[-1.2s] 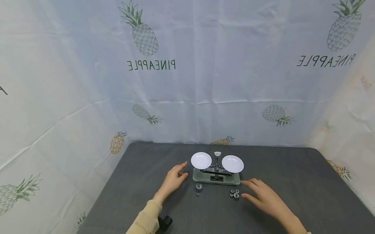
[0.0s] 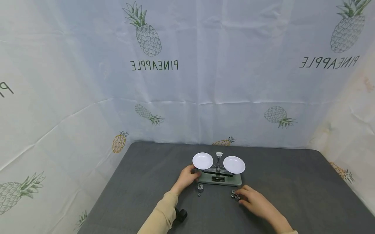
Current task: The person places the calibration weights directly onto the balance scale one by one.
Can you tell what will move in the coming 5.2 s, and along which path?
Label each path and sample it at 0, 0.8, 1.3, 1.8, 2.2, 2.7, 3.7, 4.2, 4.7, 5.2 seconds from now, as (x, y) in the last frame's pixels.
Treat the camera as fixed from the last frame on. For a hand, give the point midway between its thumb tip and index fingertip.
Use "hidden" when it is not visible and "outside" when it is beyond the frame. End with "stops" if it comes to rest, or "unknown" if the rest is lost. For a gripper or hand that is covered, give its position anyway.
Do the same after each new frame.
medium steel calibration weight: (238, 198) (237, 197) (237, 197) (238, 197) (237, 192) (239, 185) (233, 162) (230, 162) stops
right hand: (238, 201) (238, 201) (238, 202) (239, 200) (239, 196) (241, 188) (234, 165) stops

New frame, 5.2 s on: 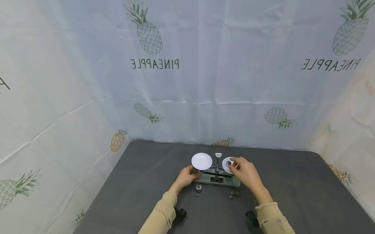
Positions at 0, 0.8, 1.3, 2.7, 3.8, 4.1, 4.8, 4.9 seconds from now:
small steel calibration weight: (237, 194) (237, 194) (237, 194) (237, 194) (238, 167) (237, 163) (233, 162) (233, 162)
right hand: (231, 165) (240, 184) (239, 194) (239, 197) (238, 171) (236, 166) (234, 164) (234, 164)

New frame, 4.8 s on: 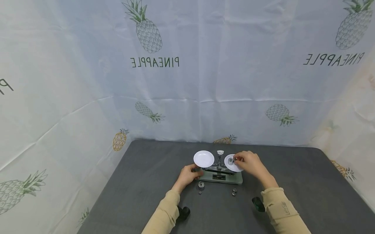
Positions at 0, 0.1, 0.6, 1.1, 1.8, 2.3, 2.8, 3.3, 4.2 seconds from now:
right hand: (235, 162) (235, 162) (237, 162) (241, 169) (238, 190) (236, 191) (236, 193) (236, 194) (241, 188)

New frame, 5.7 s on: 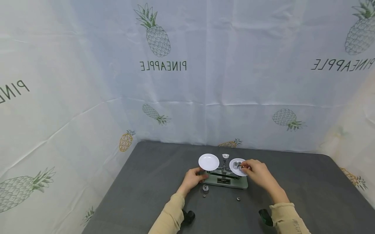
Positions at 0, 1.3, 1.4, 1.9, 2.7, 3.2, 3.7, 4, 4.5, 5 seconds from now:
tiny steel calibration weight: (238, 199) (238, 199) (238, 199) (238, 199) (238, 199) (238, 198) (239, 198) (239, 197) (239, 194) (242, 189)
right hand: (243, 170) (245, 174) (245, 177) (244, 188) (239, 202) (239, 203) (240, 204) (240, 202) (240, 198) (243, 192)

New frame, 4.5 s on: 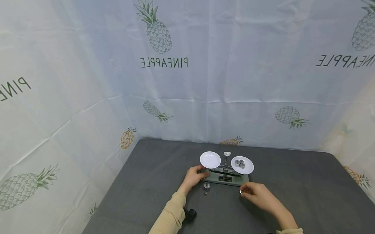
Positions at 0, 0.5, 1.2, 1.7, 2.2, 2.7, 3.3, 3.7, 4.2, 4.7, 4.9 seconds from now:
tiny steel calibration weight: (241, 192) (243, 187) (248, 171) (249, 166) (247, 164) stops
right hand: (241, 196) (244, 190) (249, 174) (251, 168) (249, 168) (248, 166) (248, 165) (250, 165) (250, 166) (251, 164) (253, 163)

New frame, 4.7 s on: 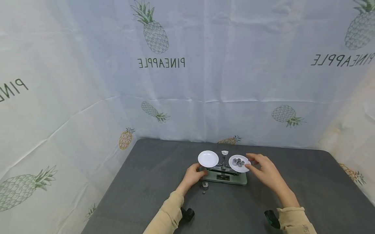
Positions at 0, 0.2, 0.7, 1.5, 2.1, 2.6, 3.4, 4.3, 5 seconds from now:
large steel calibration weight: (205, 185) (205, 185) (205, 185) (205, 185) (205, 185) (205, 185) (205, 185) (205, 184) (202, 169)
left hand: (207, 171) (207, 171) (205, 175) (203, 180) (204, 181) (205, 185) (206, 188) (206, 187) (203, 173)
right hand: (248, 162) (250, 161) (253, 170) (248, 176) (244, 176) stops

